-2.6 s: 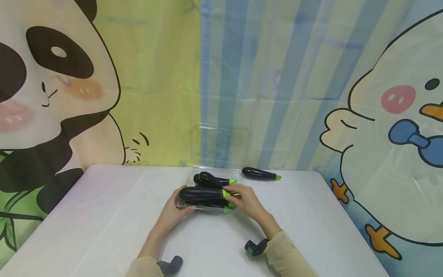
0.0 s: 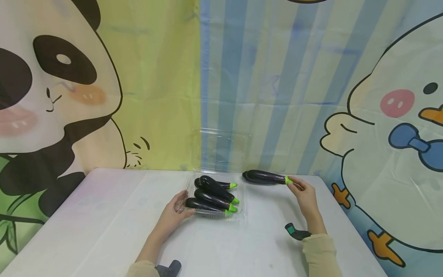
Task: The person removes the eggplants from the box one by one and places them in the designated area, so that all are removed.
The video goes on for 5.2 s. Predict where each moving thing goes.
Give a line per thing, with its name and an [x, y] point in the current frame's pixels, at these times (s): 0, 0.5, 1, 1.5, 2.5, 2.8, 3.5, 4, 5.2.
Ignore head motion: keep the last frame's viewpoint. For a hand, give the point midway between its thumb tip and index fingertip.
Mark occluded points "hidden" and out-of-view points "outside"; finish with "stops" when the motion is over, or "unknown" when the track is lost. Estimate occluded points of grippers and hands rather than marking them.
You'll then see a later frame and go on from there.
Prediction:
dark purple eggplant with green stem: [267, 178] [266, 183] [262, 186] stops
right hand: [287, 181] [284, 186] [279, 188] [279, 189] [281, 191] [280, 191] [280, 191] [282, 185] [241, 187]

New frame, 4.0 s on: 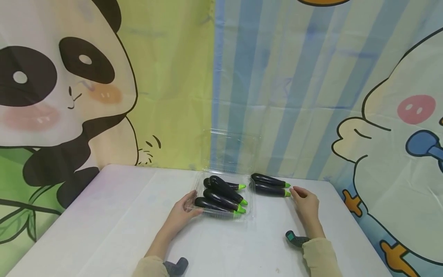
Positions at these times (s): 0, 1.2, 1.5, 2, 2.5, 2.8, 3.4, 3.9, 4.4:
right hand: [292, 189] [250, 189] [243, 192] [239, 196] [238, 199] [239, 201] [236, 198] [234, 195] [239, 190]

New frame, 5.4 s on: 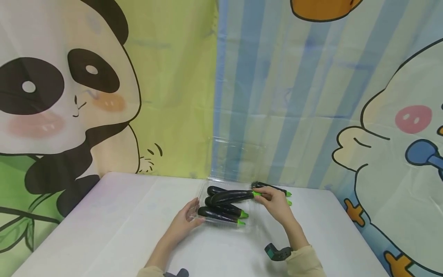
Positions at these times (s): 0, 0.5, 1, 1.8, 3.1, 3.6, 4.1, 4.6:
dark purple eggplant with green stem: [233, 197] [245, 188] [260, 191] [274, 190] [280, 208] [276, 209] stops
right hand: [252, 195] [265, 190] [280, 193] [293, 198] [298, 209] [296, 210] stops

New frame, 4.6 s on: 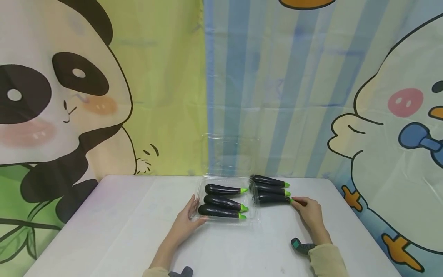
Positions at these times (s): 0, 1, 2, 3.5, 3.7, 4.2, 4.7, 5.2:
dark purple eggplant with green stem: [273, 199] [272, 200] [282, 210] stops
right hand: [293, 201] [290, 202] [282, 183] [237, 192] [237, 193] [236, 195] [234, 194] [230, 192]

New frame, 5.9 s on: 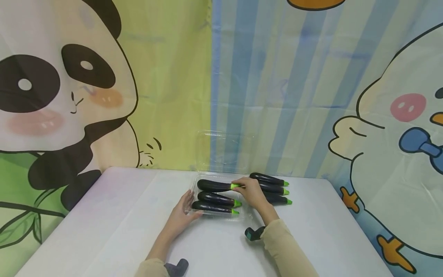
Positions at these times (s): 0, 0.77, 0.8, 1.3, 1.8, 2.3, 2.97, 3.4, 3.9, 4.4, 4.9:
dark purple eggplant with green stem: [217, 186] [225, 185] [226, 186] [236, 185] [246, 192] [255, 193] [269, 200] [275, 203] [279, 206] [278, 208] [276, 210]
right hand: [230, 187] [242, 187] [242, 187] [254, 188] [264, 193] [274, 195] [289, 199] [295, 202] [299, 204] [297, 207] [296, 208]

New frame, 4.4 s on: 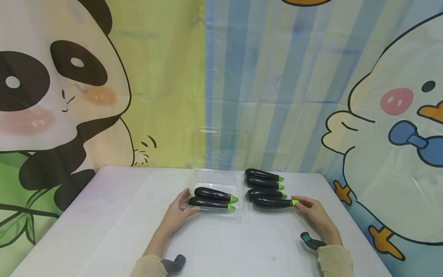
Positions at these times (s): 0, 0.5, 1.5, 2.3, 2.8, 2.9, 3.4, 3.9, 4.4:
dark purple eggplant with green stem: [273, 202] [271, 204] [268, 203] stops
right hand: [292, 201] [290, 202] [289, 202] [288, 203] [290, 199] [291, 198] [276, 190] [246, 188] [231, 190]

